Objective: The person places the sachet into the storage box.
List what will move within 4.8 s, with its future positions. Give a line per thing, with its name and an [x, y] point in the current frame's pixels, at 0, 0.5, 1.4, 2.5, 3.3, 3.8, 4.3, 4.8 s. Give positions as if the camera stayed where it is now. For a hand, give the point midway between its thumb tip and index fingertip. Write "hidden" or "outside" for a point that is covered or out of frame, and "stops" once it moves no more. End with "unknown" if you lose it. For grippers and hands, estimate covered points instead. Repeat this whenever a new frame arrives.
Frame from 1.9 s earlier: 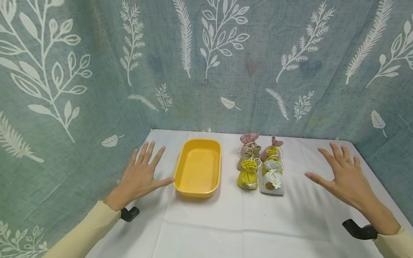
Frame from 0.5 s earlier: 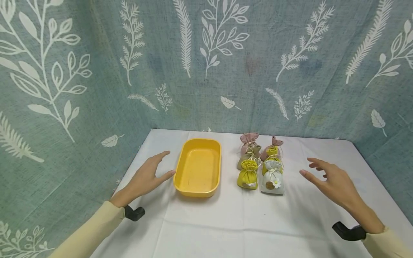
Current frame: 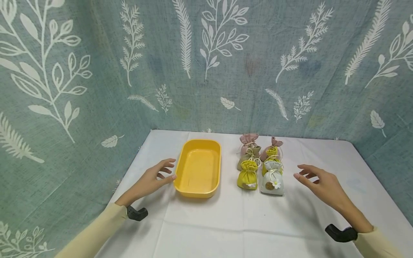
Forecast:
pale grey sachet with daisy: [272, 181] [272, 181] [272, 181] [273, 185] [264, 172] [245, 162] [224, 152] [206, 146]
right hand: [288, 170] [281, 173] [269, 173] [267, 183] [258, 170] [240, 161] [219, 152] [198, 146]

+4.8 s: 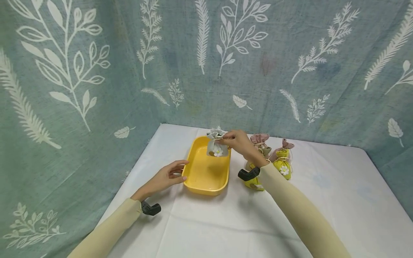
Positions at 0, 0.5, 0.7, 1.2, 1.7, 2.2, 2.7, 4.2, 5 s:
pale grey sachet with daisy: [217, 144] [209, 145] stops
yellow sachet with daisy: [254, 183] [254, 183] [254, 183] [254, 183] [254, 183] [254, 183] [258, 177] [254, 167] [230, 152]
right hand: [210, 143] [200, 142] [203, 137] [217, 137] [245, 148] [255, 163] [252, 173] [251, 167] [230, 153]

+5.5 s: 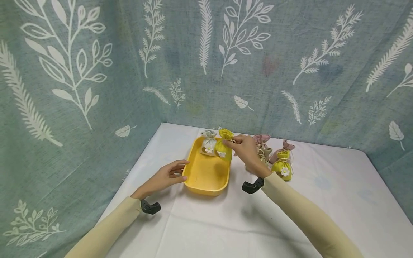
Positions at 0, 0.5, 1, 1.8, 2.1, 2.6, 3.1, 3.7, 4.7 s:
yellow sachet with daisy: [282, 167] [282, 167] [282, 167] [282, 167] [282, 167] [282, 167] [288, 168] [287, 170] [266, 162]
right hand: [218, 145] [217, 141] [227, 142] [263, 151] [273, 154] [281, 159] [277, 162] [274, 165] [257, 159]

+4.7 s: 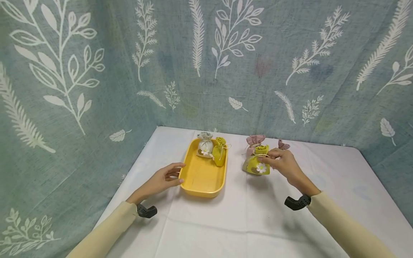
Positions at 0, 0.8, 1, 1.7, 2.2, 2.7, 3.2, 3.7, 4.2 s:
yellow sachet with daisy: [259, 162] [220, 155] [210, 155] [200, 155] stops
right hand: [252, 159] [214, 156] [206, 155] [199, 144] [225, 143] [246, 154] [253, 159] [251, 158] [247, 161]

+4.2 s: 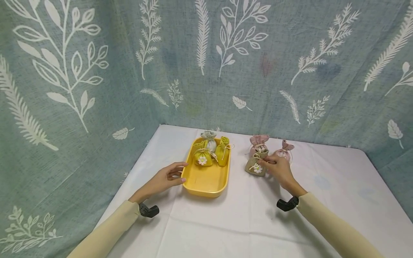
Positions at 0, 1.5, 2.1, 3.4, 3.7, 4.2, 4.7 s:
brown burlap sachet with daisy: [257, 163] [241, 157] [226, 155] [219, 167] stops
right hand: [251, 161] [234, 154] [218, 151] [246, 150] [261, 151] [277, 153] [280, 153]

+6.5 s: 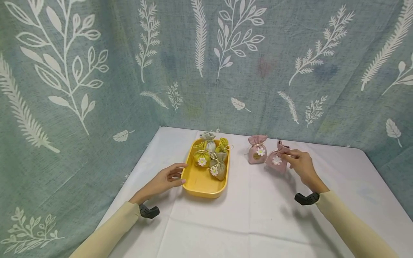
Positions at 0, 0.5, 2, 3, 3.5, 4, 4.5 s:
pink sachet with daisy: [277, 159] [268, 158] [224, 161] [203, 170] stops
right hand: [272, 152] [262, 152] [218, 157] [212, 151] [242, 146] [254, 145] [252, 144]

